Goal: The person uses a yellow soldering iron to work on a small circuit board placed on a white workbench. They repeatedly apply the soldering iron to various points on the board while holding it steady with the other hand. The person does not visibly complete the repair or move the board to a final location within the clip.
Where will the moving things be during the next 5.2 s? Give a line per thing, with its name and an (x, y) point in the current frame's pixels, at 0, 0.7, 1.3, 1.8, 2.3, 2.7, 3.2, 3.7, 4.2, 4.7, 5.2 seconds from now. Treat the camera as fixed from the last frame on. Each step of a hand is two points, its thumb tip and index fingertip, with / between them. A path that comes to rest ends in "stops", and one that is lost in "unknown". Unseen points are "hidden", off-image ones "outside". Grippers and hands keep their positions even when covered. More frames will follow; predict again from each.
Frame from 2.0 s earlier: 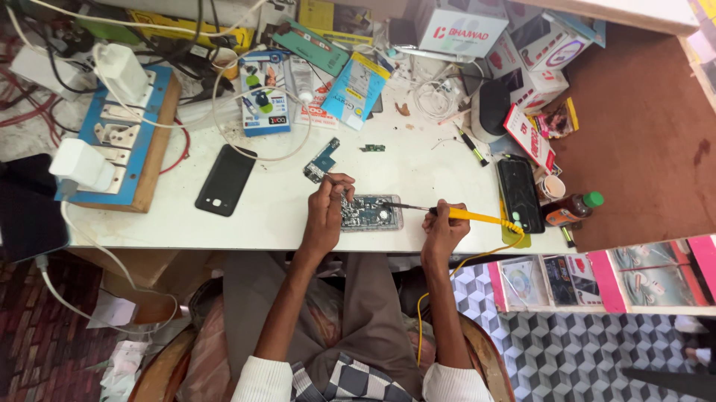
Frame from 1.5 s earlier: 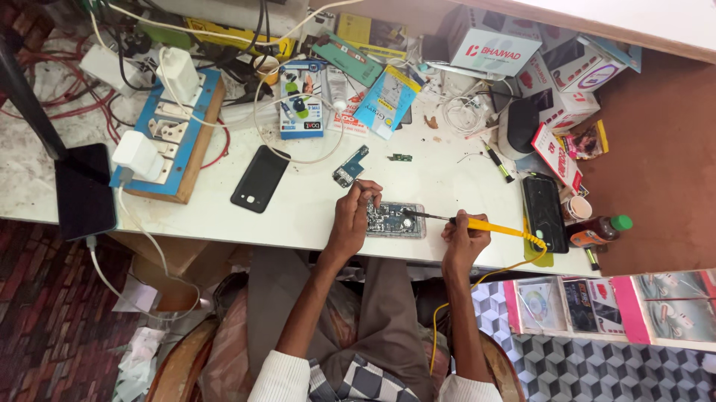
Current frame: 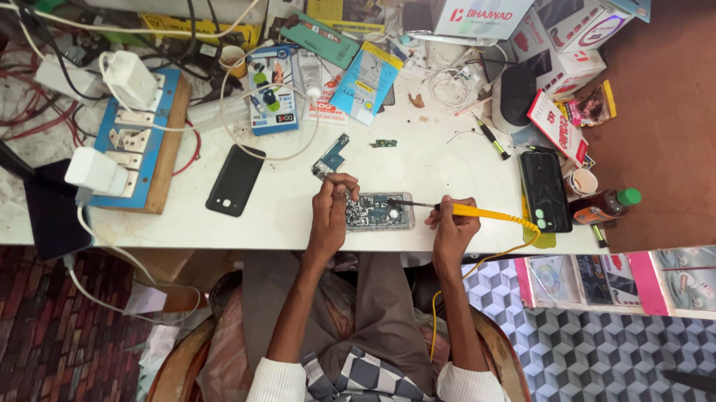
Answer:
right hand: (447, 198)/(448, 207) (452, 194)/(454, 200) (458, 191)/(458, 196) (452, 194)/(455, 204) (447, 197)/(451, 205) (446, 195)/(449, 204) (443, 195)/(446, 200) (442, 197)/(445, 201) (448, 196)/(450, 201) stops

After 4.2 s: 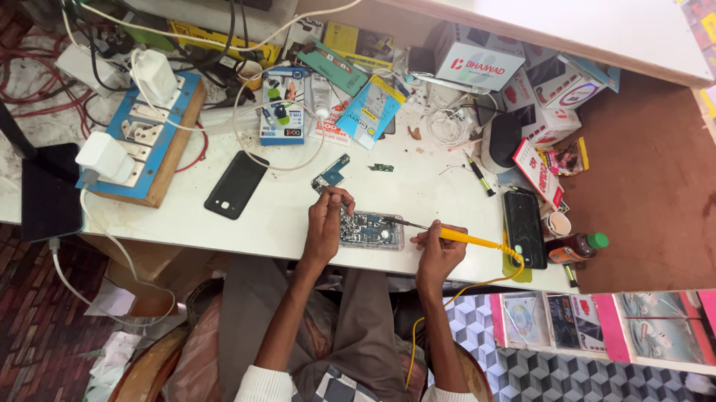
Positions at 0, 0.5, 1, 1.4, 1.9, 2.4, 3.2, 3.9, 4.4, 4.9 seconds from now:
thin metal tweezers: (338, 201) (342, 201) (340, 201) (340, 199) (350, 200) (360, 207) (353, 203) stops
left hand: (337, 193)/(351, 200) (341, 194)/(352, 202) (339, 194)/(352, 202) (339, 191)/(351, 199) (342, 183)/(354, 193) (361, 200)/(369, 210) (355, 195)/(365, 204) (355, 198)/(364, 210) stops

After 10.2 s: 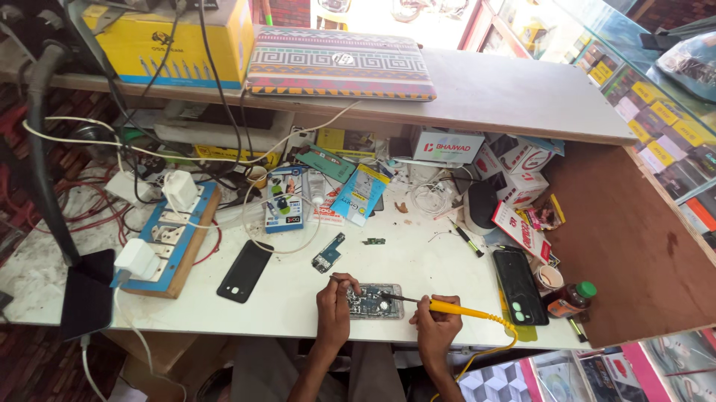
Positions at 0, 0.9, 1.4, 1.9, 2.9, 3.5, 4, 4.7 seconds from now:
yellow soldering iron: (441, 306) (455, 301) stops
right hand: (424, 297)/(433, 299) (439, 290)/(443, 295) (432, 290)/(438, 294) (431, 291)/(438, 294) (436, 289)/(441, 293) stops

